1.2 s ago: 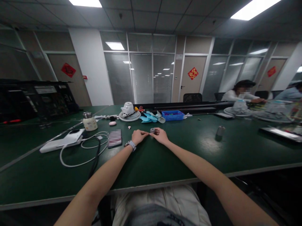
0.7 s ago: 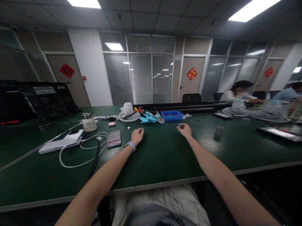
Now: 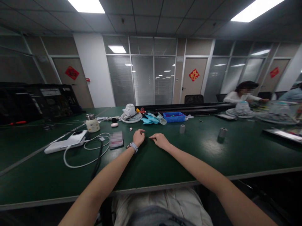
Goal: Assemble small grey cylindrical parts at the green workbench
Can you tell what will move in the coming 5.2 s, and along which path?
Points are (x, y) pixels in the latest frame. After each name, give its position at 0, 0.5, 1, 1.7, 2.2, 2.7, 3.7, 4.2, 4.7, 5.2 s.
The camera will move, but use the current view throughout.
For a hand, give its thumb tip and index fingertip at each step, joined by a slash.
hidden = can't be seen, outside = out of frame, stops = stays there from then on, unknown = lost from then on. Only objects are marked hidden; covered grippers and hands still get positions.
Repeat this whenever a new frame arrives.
small grey metal cylinder: (182, 129) (182, 129) (182, 129) (178, 130) (154, 134) (154, 133) (185, 129) stops
tiny dark insert part: (148, 137) (182, 119) (181, 122) hidden hidden hidden hidden (167, 126) (183, 122) hidden
left hand: (142, 134)/(144, 132) (143, 134)/(144, 132) (143, 134)/(144, 132) (143, 134)/(144, 132) (153, 130)/(153, 130) (149, 128)/(148, 129) (141, 133)/(142, 131) (142, 134)/(143, 132) stops
right hand: (152, 140)/(148, 139) (184, 123)/(181, 119) (183, 124)/(180, 121) (175, 129)/(178, 127) (151, 136)/(152, 131) (152, 135)/(153, 131) (152, 137)/(150, 132) (169, 128)/(165, 126) (185, 124)/(183, 122) (181, 127)/(184, 123)

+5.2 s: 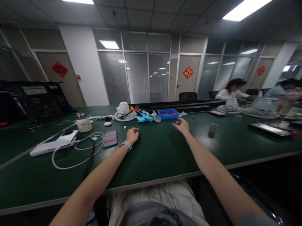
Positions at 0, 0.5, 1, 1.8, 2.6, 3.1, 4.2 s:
small grey metal cylinder: (178, 124) (155, 127) (151, 130) (177, 123) (177, 125) (177, 125) (164, 125)
tiny dark insert part: hidden hidden hidden hidden (143, 135) (176, 119) hidden
left hand: (137, 133)/(138, 130) (140, 131)/(140, 130) (149, 127)/(148, 127) (143, 131)/(142, 131) (135, 132)/(140, 132) stops
right hand: (174, 124)/(178, 119) (152, 130)/(155, 125) (146, 133)/(148, 128) (173, 123)/(177, 120) (146, 137)/(141, 136) (178, 120)/(175, 118) (161, 126)/(163, 125)

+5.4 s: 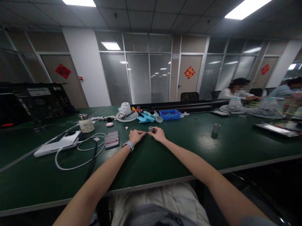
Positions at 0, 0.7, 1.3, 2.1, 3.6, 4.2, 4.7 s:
small grey metal cylinder: (151, 130) (179, 125) (179, 125) (179, 125) hidden (178, 124) (151, 130)
tiny dark insert part: hidden (146, 134) (146, 135) (178, 119) hidden hidden hidden
right hand: (149, 132)/(151, 128) (173, 125)/(179, 119) (151, 135)/(146, 135) (180, 121)/(177, 118) (175, 122)/(175, 119) (174, 125)/(177, 123) (147, 134)/(148, 125)

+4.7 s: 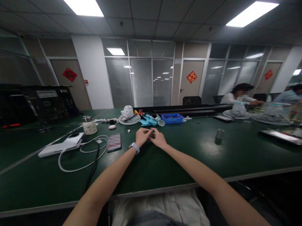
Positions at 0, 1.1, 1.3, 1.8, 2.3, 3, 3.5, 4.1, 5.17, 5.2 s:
small grey metal cylinder: (153, 134) (180, 128) (181, 129) (180, 130) (180, 130) (180, 130) (180, 130) (175, 130) (153, 134) (152, 134)
left hand: (152, 130)/(151, 130) (150, 137)/(150, 137) (145, 132)/(145, 132) (143, 134)/(144, 133) (144, 134)/(144, 134) (144, 134)/(145, 134) (145, 134)/(145, 134) (146, 134)/(146, 133) (147, 125)/(147, 126) (147, 127)/(146, 127)
right hand: (149, 138)/(151, 128) (177, 129)/(182, 124) (178, 130)/(184, 124) (149, 140)/(146, 139) (177, 124)/(175, 124) (182, 125)/(181, 125) (181, 126)/(180, 126) (172, 132)/(175, 129) (150, 137)/(153, 135) (150, 137)/(153, 135)

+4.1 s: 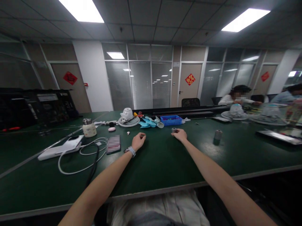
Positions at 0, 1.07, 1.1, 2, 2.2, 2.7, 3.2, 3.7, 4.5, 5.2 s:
small grey metal cylinder: (174, 132) (152, 136) (151, 136) (178, 132) (178, 132) (178, 132) (178, 132) (178, 132) (153, 137) (160, 133)
tiny dark insert part: hidden hidden hidden (146, 140) (146, 140) (153, 135) (177, 125) hidden hidden hidden
left hand: (146, 136)/(145, 135) (147, 127)/(146, 128) (146, 129)/(145, 129) (140, 134)/(141, 138) (139, 134)/(141, 139) (140, 135)/(141, 141) (142, 135)/(143, 140) (143, 135)/(143, 140) (151, 133)/(150, 133) (147, 139)/(146, 139)
right hand: (171, 134)/(174, 131) (149, 139)/(152, 137) (149, 139)/(152, 137) (173, 132)/(179, 126) (155, 137)/(154, 131) (157, 136)/(153, 135) (179, 127)/(176, 124) (176, 129)/(176, 125) (150, 140)/(150, 136) (157, 134)/(159, 131)

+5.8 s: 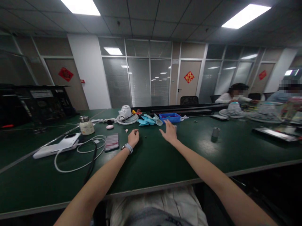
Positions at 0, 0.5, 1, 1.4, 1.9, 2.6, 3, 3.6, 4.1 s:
small grey metal cylinder: (176, 128) (176, 128) (176, 128) (176, 128) (174, 129) (151, 134) (150, 134) (174, 128) (173, 129)
tiny dark insert part: (146, 137) (150, 134) (174, 124) hidden hidden hidden hidden hidden (144, 137)
left hand: (138, 132)/(138, 130) (139, 133)/(139, 132) (139, 133)/(139, 132) (140, 133)/(140, 132) (140, 134)/(140, 133) (150, 130)/(150, 130) (146, 128)/(145, 129) (144, 133)/(143, 133) (137, 133)/(139, 131)
right hand: (161, 130)/(164, 122) (156, 134)/(150, 133) (176, 125)/(173, 123) (176, 125)/(173, 123) (172, 128)/(175, 123) (148, 137)/(149, 133) (147, 137)/(149, 133) (171, 128)/(174, 127) (167, 128)/(173, 122)

